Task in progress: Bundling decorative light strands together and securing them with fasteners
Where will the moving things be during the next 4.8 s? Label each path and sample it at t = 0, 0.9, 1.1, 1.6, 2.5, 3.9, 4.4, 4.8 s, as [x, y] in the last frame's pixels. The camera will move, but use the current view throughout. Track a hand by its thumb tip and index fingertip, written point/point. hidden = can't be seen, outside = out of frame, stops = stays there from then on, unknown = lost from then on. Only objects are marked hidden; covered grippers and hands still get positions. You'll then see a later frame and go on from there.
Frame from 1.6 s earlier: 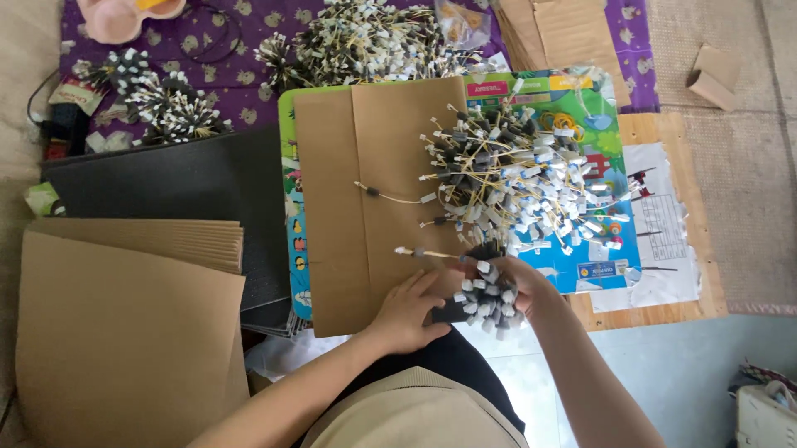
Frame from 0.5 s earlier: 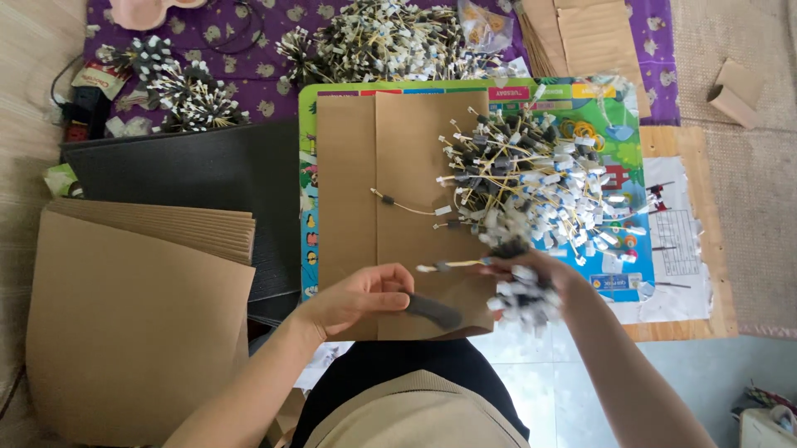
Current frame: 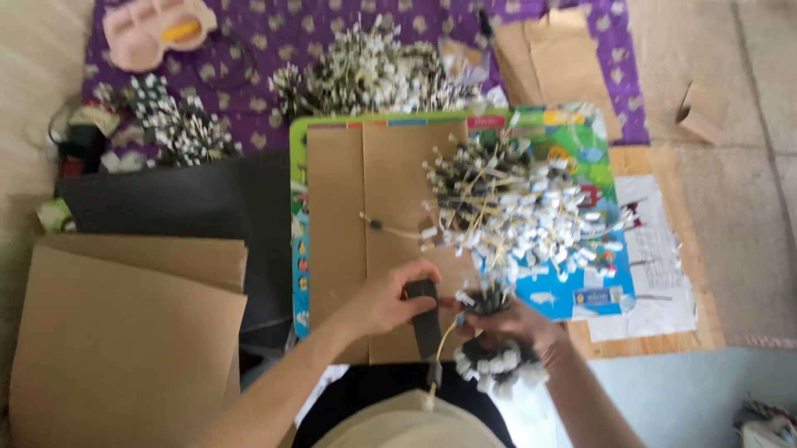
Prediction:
bundle of foam-wrapped wires with white connectors: [496, 341] [533, 337] [556, 346] [528, 368] [487, 348] [488, 337] [482, 331] [481, 327]
dark gray foam strip: [430, 321] [478, 309] [496, 309] [463, 311] [449, 296] [451, 285] [448, 279] [444, 276]
dark gray foam strip: [420, 319] [402, 296] [405, 305] [393, 268] stops
left hand: [432, 301]/[434, 283] [400, 272]/[406, 266] [409, 299]/[413, 281] [408, 297]/[387, 249] [449, 312]/[454, 261] [447, 286]/[434, 262] [445, 280]/[430, 261] [443, 276]/[425, 265]
right hand: [456, 317]/[448, 311] [522, 308]/[509, 298] [544, 314]/[536, 303] [512, 341]/[504, 322] [465, 313]/[475, 304] [462, 295]/[473, 308] [458, 293]/[471, 314] [455, 288]/[472, 315]

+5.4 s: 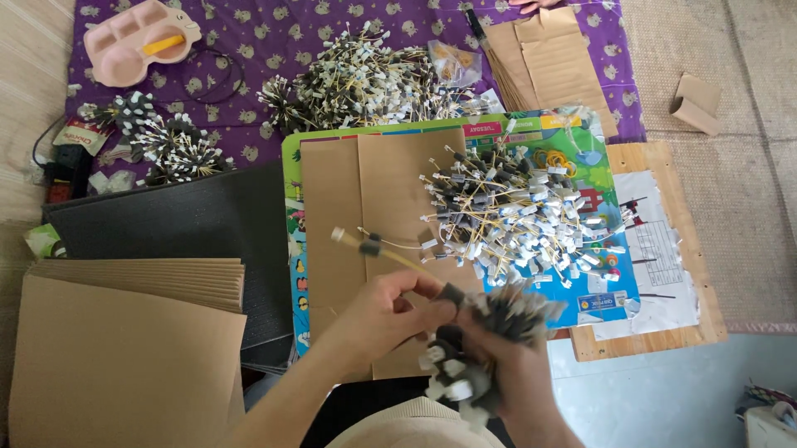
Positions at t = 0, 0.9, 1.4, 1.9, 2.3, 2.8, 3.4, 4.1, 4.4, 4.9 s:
bundle of foam-wrapped wires with white connectors: [488, 346] [489, 359] [510, 355] [506, 363] [508, 367] [503, 379] [490, 364] [496, 332] [472, 323] [480, 342]
dark gray foam strip: [448, 299] [435, 300] [456, 321] [458, 302] [458, 318] [451, 343] hidden hidden hidden hidden
yellow wire with white connectors: [398, 245] [398, 245] [398, 245] [398, 245] [398, 245] [398, 245] [398, 245] [396, 241] [418, 275] [435, 292]
left hand: [451, 307]/[449, 300] [453, 317]/[450, 293] [465, 350]/[460, 341] [452, 333]/[458, 308] [459, 349]/[464, 304] [462, 364]/[456, 335] [462, 383]/[435, 390] [409, 245]/[411, 248] [438, 282]/[445, 279] [403, 303]/[394, 284]
right hand: [457, 315]/[464, 312] [452, 342]/[480, 338] [479, 317]/[501, 328] [472, 334]/[495, 334] [476, 331]/[479, 326] [472, 332]/[474, 367] [470, 334]/[452, 311] [480, 303]/[473, 288] [454, 303]/[462, 315] [470, 310]/[454, 306]

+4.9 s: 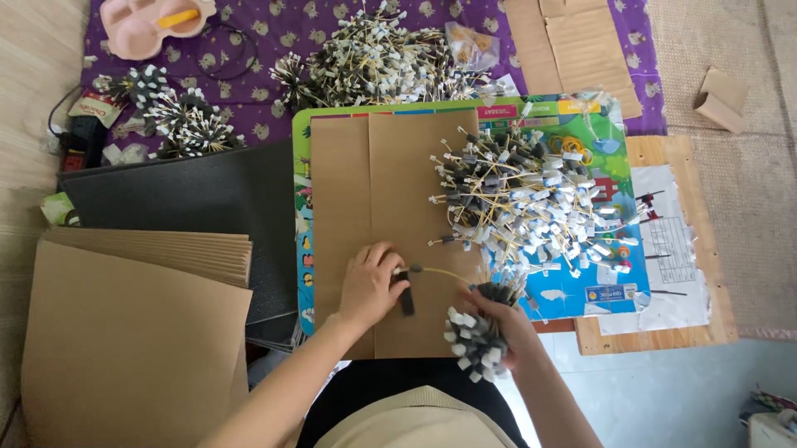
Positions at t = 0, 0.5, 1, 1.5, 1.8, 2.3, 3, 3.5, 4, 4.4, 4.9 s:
bundle of foam-wrapped wires with white connectors: [483, 326] [483, 323] [499, 339] [500, 342] [497, 337] [493, 329] [504, 350] [495, 341] [506, 335] [511, 341] [515, 344]
dark gray foam strip: [405, 294] [404, 322] hidden hidden hidden [481, 281] [472, 269] hidden hidden hidden hidden
yellow wire with white connectors: [441, 273] [436, 265] [444, 285] [438, 285] [433, 273] [424, 255] [403, 320] [401, 324] [435, 273] [405, 265] [399, 313]
left hand: [408, 284]/[400, 265] [408, 280]/[413, 241] [447, 289]/[459, 268] [460, 288]/[460, 252] [456, 283]/[427, 276] [443, 290]/[432, 312] [415, 257]/[447, 246] [448, 283]/[451, 267] [437, 316]/[460, 303] [443, 311]/[463, 275] [461, 328]/[473, 288]
right hand: [475, 294]/[459, 289] [471, 289]/[470, 291] [480, 303]/[470, 282] [475, 304]/[467, 301] [466, 307]/[479, 316] [466, 298]/[474, 292] [471, 327]/[474, 318] [457, 315]/[473, 328] [480, 288]/[476, 311] [482, 301]/[475, 315] [484, 304]/[479, 307]

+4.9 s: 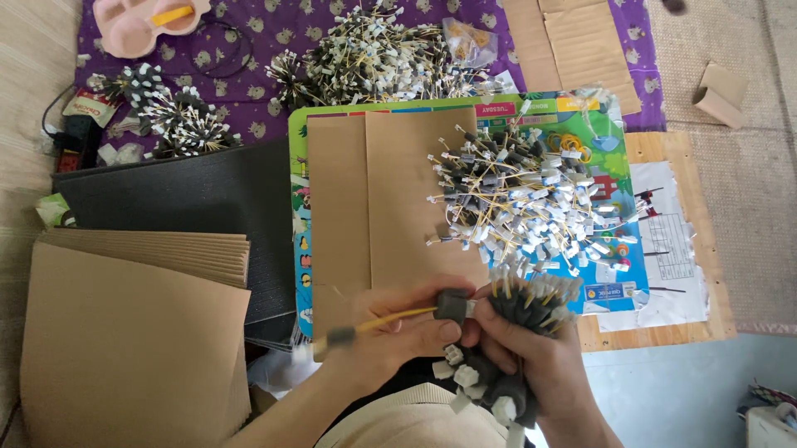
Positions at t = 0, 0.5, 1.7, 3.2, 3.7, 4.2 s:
bundle of foam-wrapped wires with white connectors: [511, 346] [497, 339] [462, 348] [634, 253] [548, 295] [504, 333]
yellow wire with white connectors: [392, 317] [460, 305] hidden hidden hidden hidden
yellow rubber band: hidden hidden hidden [628, 229] [546, 287] hidden
left hand: [456, 331]/[469, 290] [450, 334]/[404, 364] [513, 299]/[492, 302] [624, 221]/[616, 228] [530, 287]/[522, 292] [507, 375]/[500, 383]
right hand: [479, 306]/[475, 309] [470, 309]/[462, 269] [444, 359]/[454, 357] [646, 254]/[628, 270] [560, 296]/[550, 318] [506, 330]/[492, 344]

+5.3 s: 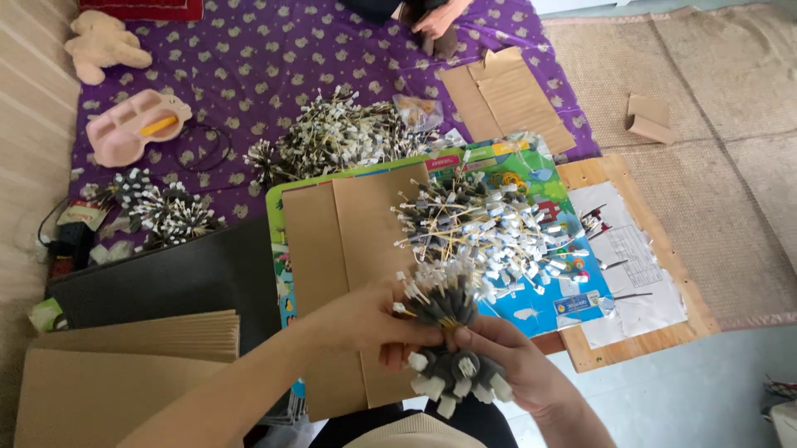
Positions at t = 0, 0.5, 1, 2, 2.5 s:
bundle of foam-wrapped wires with white connectors: [448, 333] [445, 302] [519, 257] [447, 271] [463, 267]
yellow rubber band: [448, 326] [416, 283] [421, 275] [433, 261] [450, 254]
left hand: [437, 339]/[439, 340] [393, 296]/[377, 313] [430, 305]/[428, 304] [414, 232]/[382, 204] [439, 245]/[436, 236]
right hand: [460, 334]/[454, 349] [451, 297]/[437, 296] [513, 273]/[505, 287] [456, 271]/[457, 299] [470, 265]/[482, 297]

